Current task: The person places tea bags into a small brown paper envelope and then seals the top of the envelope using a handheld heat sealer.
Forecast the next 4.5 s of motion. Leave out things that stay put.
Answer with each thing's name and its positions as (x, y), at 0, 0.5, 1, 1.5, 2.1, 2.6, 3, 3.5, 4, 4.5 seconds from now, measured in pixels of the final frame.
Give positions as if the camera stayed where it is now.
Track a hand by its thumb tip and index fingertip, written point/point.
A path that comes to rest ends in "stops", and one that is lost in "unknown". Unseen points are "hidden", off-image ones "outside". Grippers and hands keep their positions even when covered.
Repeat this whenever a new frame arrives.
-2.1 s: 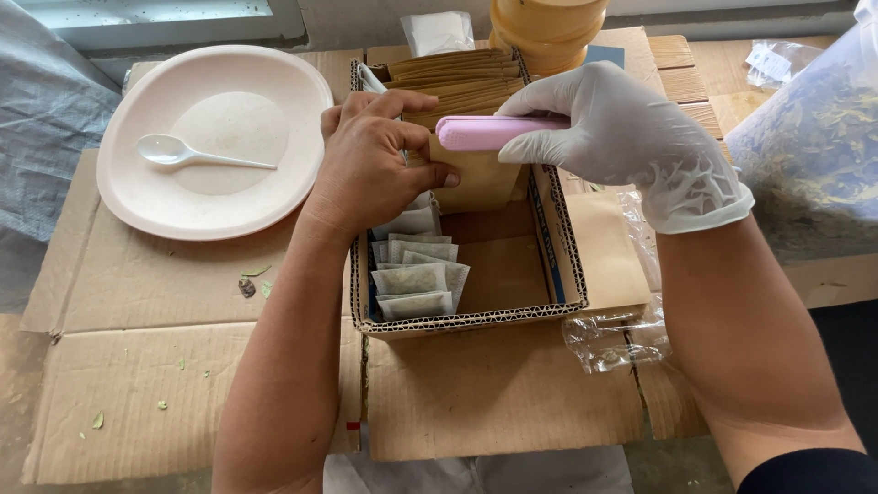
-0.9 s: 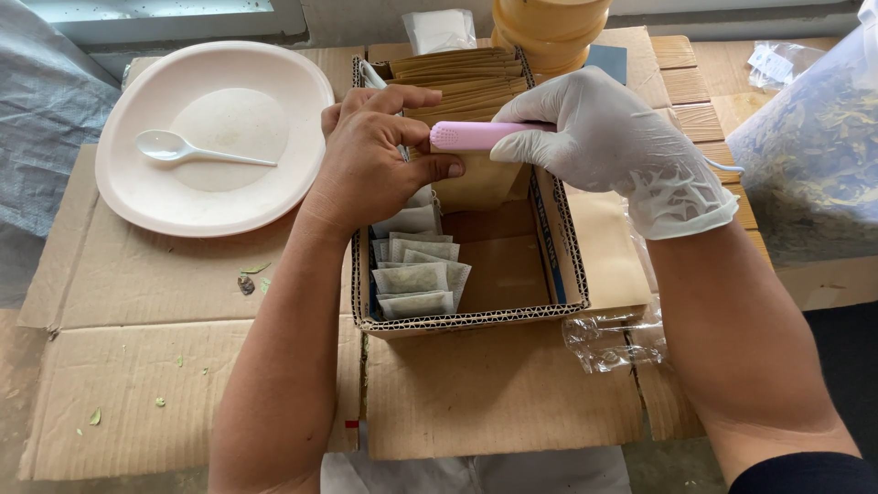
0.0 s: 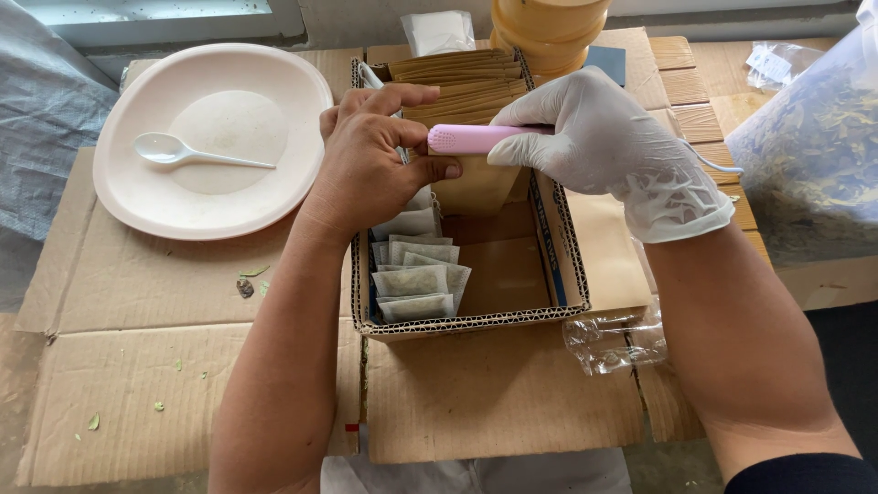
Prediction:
pink handheld heat sealer: (494, 139) (493, 139) (506, 132) (533, 90) (552, 100) (626, 106) (682, 121) (656, 133) (623, 145) (646, 157)
small brown paper envelope: (479, 180) (478, 182) (484, 186) (479, 168) (495, 147) stops
left hand: (464, 170)/(450, 162) (466, 169)/(456, 157) (466, 181)/(434, 181) (459, 161)/(432, 158) (427, 100)/(418, 91) (552, 169)/(531, 77) (618, 156)/(583, 127) (647, 151)/(576, 141) (617, 163)/(570, 144) (588, 154)/(572, 137)
right hand: (492, 156)/(490, 152) (494, 157)/(489, 147) (503, 152)/(501, 146) (528, 118)/(523, 98) (530, 143)/(572, 125) (594, 148)/(611, 128) (658, 165)/(638, 112) (642, 172)/(629, 126) (612, 185)/(594, 131) (602, 166)/(591, 115)

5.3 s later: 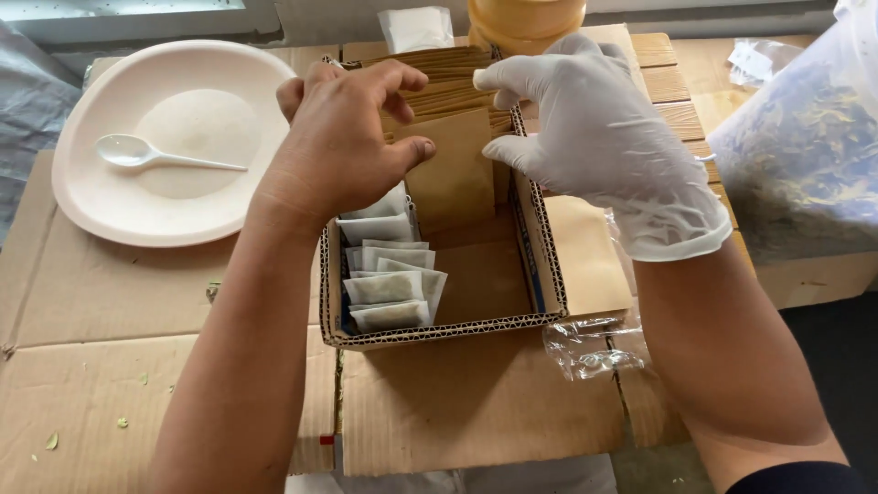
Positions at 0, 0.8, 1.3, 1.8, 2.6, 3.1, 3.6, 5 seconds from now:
small brown paper envelope: (447, 167) (431, 123) (439, 131) (434, 146) (437, 149) (437, 168) (443, 174) (433, 180)
left hand: (433, 147)/(426, 87) (381, 102)/(372, 87) (382, 115)/(364, 69) (404, 145)/(392, 96) (405, 146)/(390, 105) (407, 154)/(395, 128) (412, 163)/(398, 157) (388, 184)/(392, 165)
right hand: (489, 152)/(476, 87) (475, 152)/(451, 89) (470, 104)/(444, 76) (456, 119)/(433, 94) (452, 121)/(432, 94) (462, 150)/(434, 130) (481, 158)/(442, 130) (449, 148)/(432, 147)

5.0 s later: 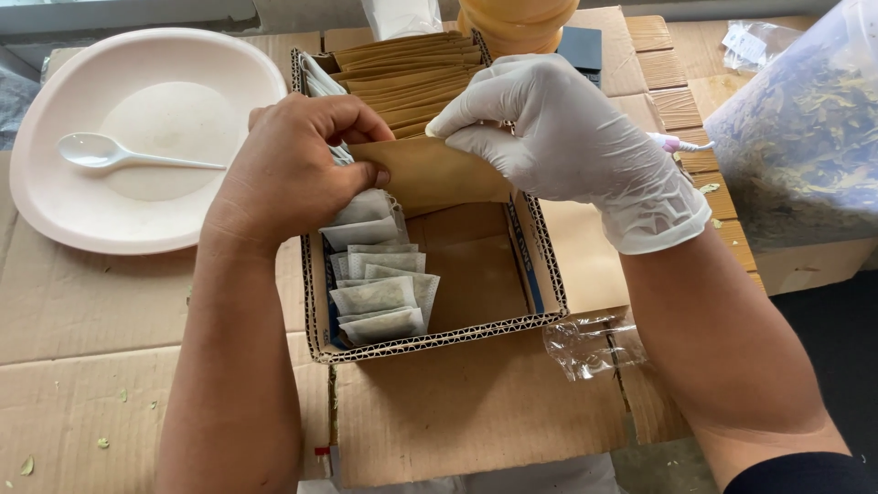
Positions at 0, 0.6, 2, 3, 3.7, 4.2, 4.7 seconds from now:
small brown paper envelope: (432, 172) (437, 174) (434, 185) (426, 179) (418, 164) (418, 160) (419, 156)
left hand: (385, 175)/(389, 156) (392, 169)/(391, 158) (409, 185)/(387, 80) (382, 197)/(382, 44) (387, 177)/(374, 45) (351, 150)/(380, 54) (366, 152)/(380, 51)
right hand: (449, 136)/(431, 136) (454, 149)/(434, 136) (464, 189)/(434, 93) (477, 186)/(443, 72) (470, 163)/(472, 79) (467, 160)/(478, 89) (461, 160)/(464, 59)

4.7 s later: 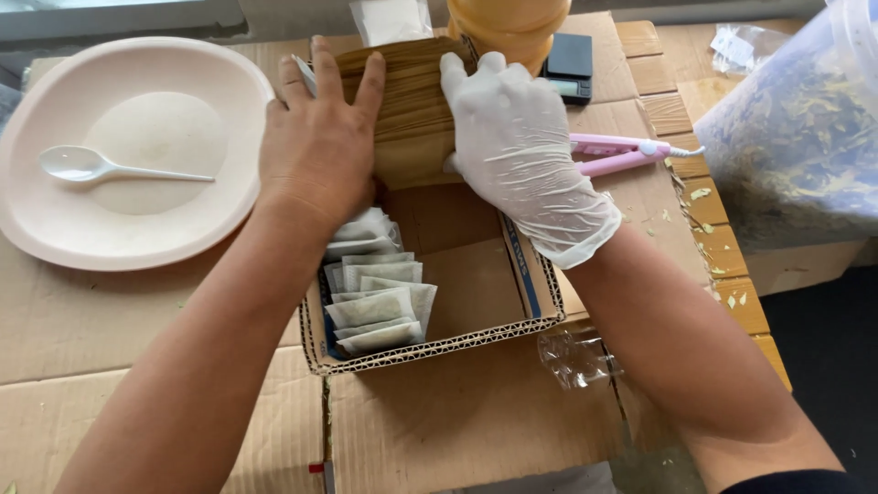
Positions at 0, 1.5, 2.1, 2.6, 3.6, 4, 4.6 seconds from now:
small brown paper envelope: (413, 161) (419, 170) (419, 177) (418, 178) (406, 186) stops
stack of brown paper envelopes: (412, 91) (404, 87) (393, 94) (395, 95) (420, 71) stops
left hand: (359, 158)/(372, 56) (391, 179)/(374, 65) (394, 150)/(372, 51) (381, 146)/(364, 57) (353, 171)/(351, 147) (338, 241)/(333, 237) (349, 267)/(349, 251)
right hand: (455, 164)/(456, 64) (449, 170)/(445, 105) (463, 177)/(443, 104) (469, 169)/(450, 107) (423, 173)/(393, 117) (417, 216)/(417, 211) (414, 265)/(408, 261)

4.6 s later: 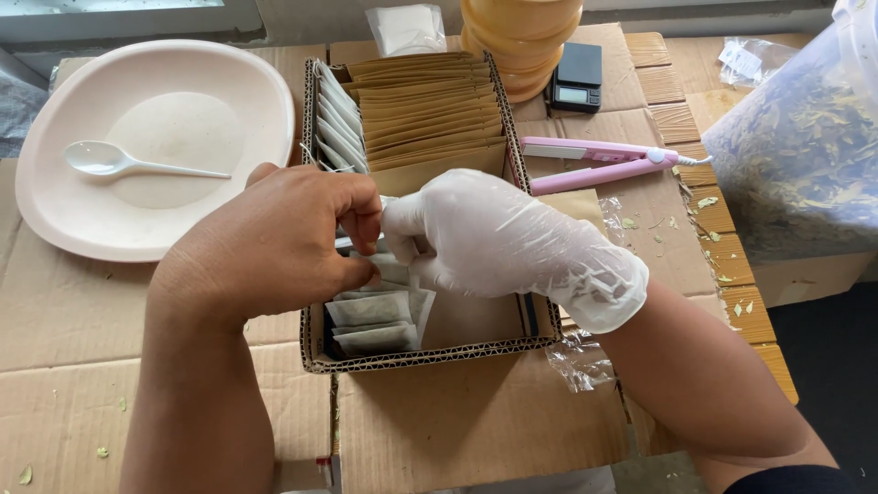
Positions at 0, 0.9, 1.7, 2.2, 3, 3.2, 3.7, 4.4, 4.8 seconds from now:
white tea bag: (381, 244) (376, 242) (390, 154) (464, 162) (450, 167) (465, 173) (451, 205) stops
left hand: (358, 270)/(359, 255) (362, 240)/(356, 239) (377, 138)/(344, 108) (431, 189)/(423, 110) (421, 198)/(420, 157) (428, 201)/(417, 142) (422, 193)/(424, 169) (409, 188)/(411, 167) (434, 184)/(433, 165)
right hand: (422, 271)/(416, 267) (438, 255)/(419, 223) (423, 219)/(403, 175) (483, 145)/(461, 76) (464, 141)/(461, 93) (460, 159)/(458, 122) (497, 178)/(458, 152) (492, 174)/(453, 147) (474, 169)/(441, 154)

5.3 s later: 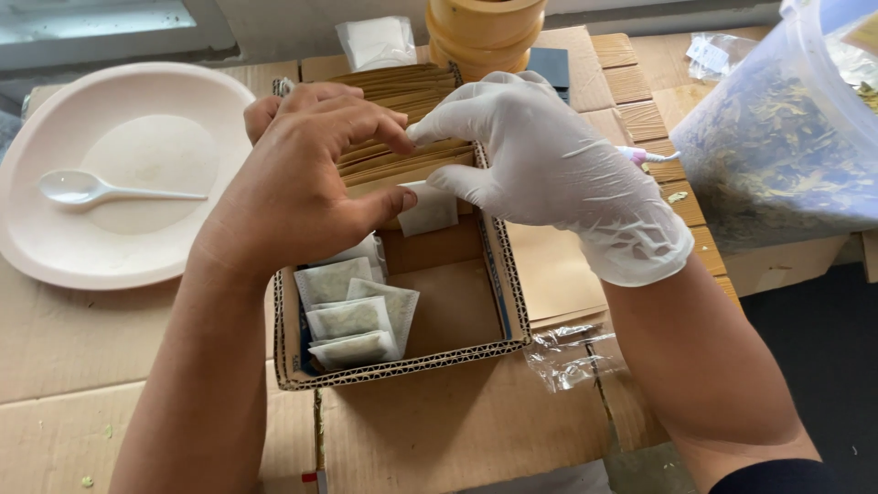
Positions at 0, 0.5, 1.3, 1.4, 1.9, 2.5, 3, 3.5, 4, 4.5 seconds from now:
pink handheld heat sealer: (631, 155) (631, 155) (423, 147) (431, 142) (441, 168) (495, 102) (482, 143) (474, 145) (465, 148) (434, 151)
white tea bag: (428, 207) (334, 253) (334, 253) (334, 253) (334, 253) (424, 213) (427, 208) (427, 197) (404, 191) (408, 186)
left hand: (408, 203)/(410, 156) (422, 174)/(392, 144) (437, 186)/(413, 162) (428, 187)/(412, 150) (415, 212)/(403, 168) (400, 211)/(383, 196) (404, 209)/(396, 194) (388, 181)/(378, 181) (372, 182)/(347, 150) (376, 174)/(318, 143)
right hand: (433, 180)/(402, 142) (472, 142)/(433, 109) (463, 149)/(432, 149) (457, 153)/(439, 132) (439, 206)/(421, 105) (494, 147)/(494, 73) (472, 166)/(519, 155) (488, 162)/(484, 151) (482, 159)/(488, 156) (443, 169)/(442, 156)

